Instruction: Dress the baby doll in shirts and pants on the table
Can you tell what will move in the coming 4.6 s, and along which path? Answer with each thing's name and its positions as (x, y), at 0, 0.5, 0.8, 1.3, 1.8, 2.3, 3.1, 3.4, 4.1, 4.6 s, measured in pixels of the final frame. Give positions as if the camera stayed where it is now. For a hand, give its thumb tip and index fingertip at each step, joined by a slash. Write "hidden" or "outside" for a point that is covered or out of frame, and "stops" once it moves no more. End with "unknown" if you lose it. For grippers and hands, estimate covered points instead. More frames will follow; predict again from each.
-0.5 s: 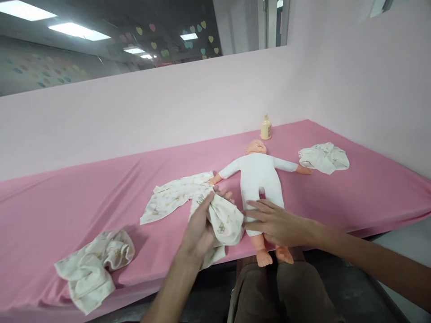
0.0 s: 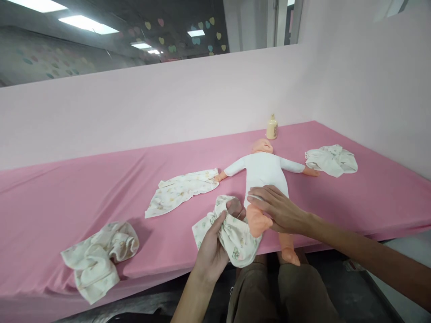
white leaf-print baby pants: (229, 233) (228, 249) (230, 254) (229, 250) (227, 243) (230, 242) (229, 237) (229, 234) (237, 211) (238, 212)
left hand: (228, 212)/(233, 202) (228, 229)/(236, 213) (227, 231)/(239, 219) (233, 231)/(236, 216) (237, 233)/(238, 219) (246, 247)/(242, 228) (247, 247)/(248, 249) (242, 241)/(244, 252) (242, 237)/(235, 228) (228, 231)/(221, 221)
right hand: (261, 215)/(245, 202) (256, 218)/(242, 210) (256, 225)/(239, 215) (235, 258)/(239, 265) (250, 255)/(248, 251) (248, 240)/(249, 238) (253, 229)/(254, 227) (253, 226)/(252, 225) (254, 193)/(255, 191) (251, 215)/(262, 207)

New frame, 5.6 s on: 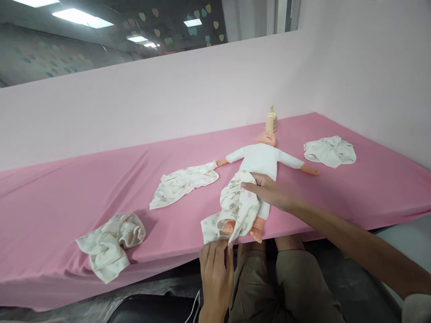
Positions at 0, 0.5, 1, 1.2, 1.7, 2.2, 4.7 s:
white leaf-print baby pants: (237, 206) (236, 212) (231, 223) (230, 235) (244, 211) (243, 222) (235, 227)
left hand: (228, 248)/(232, 244) (226, 261)/(224, 257) (190, 280)/(186, 291) (185, 270)/(181, 271) (230, 248)/(229, 238) (240, 208)/(237, 223) (278, 242)/(288, 241)
right hand: (241, 183)/(242, 189) (239, 182)/(235, 184) (250, 217)/(251, 220) (246, 181)/(240, 181) (246, 190)/(245, 193) (248, 207)/(244, 205) unknown

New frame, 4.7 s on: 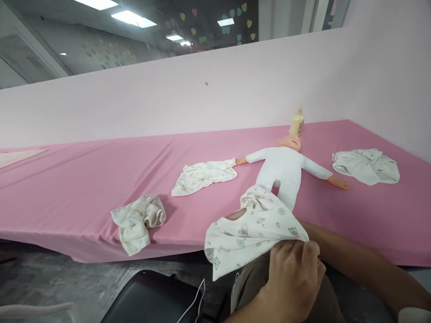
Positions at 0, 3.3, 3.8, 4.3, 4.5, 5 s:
left hand: (301, 256)/(315, 258) (229, 228)/(233, 211) (261, 253)/(261, 222) (268, 237)/(265, 223) (257, 228)/(263, 236) (262, 236)/(261, 239)

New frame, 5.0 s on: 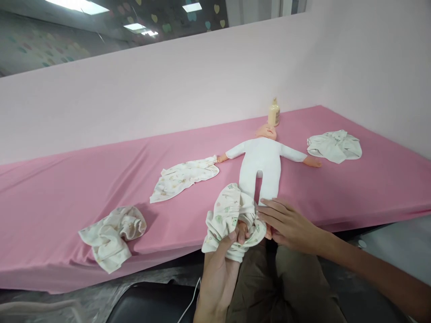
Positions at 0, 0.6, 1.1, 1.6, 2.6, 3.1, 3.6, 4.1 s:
white leaf-print baby pants: (233, 221) (239, 223) (248, 224) (252, 225) (257, 220) (257, 221) (256, 217) (256, 209)
left hand: (238, 228)/(237, 231) (243, 229)/(244, 222) (258, 229)/(248, 207) (271, 231)/(264, 207) (281, 226)/(268, 205) (278, 223)/(266, 204) (280, 226)/(278, 216) (279, 232)/(281, 231)
right hand: (272, 229)/(257, 218) (279, 219)/(270, 205) (274, 223)/(258, 214) (278, 223)/(265, 218) (276, 232)/(271, 234) unknown

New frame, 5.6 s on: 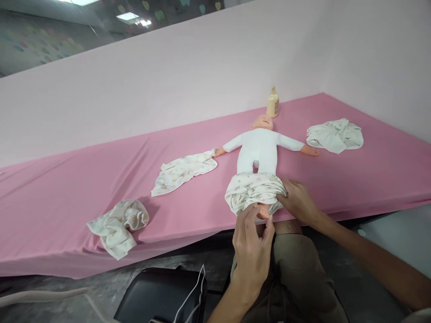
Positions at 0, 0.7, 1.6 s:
left hand: (264, 220)/(260, 206) (228, 198)/(225, 185) (243, 177)/(240, 175)

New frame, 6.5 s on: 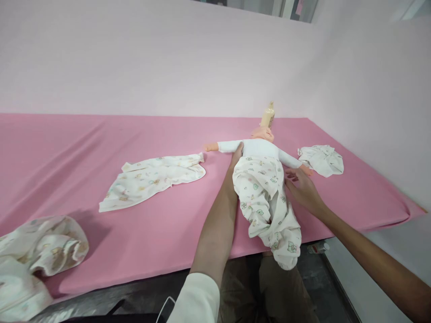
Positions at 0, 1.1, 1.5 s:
baby doll with white body: hidden (262, 162) (271, 168)
right hand: (288, 180)/(286, 174) (291, 252)/(287, 256) (291, 253)/(285, 252)

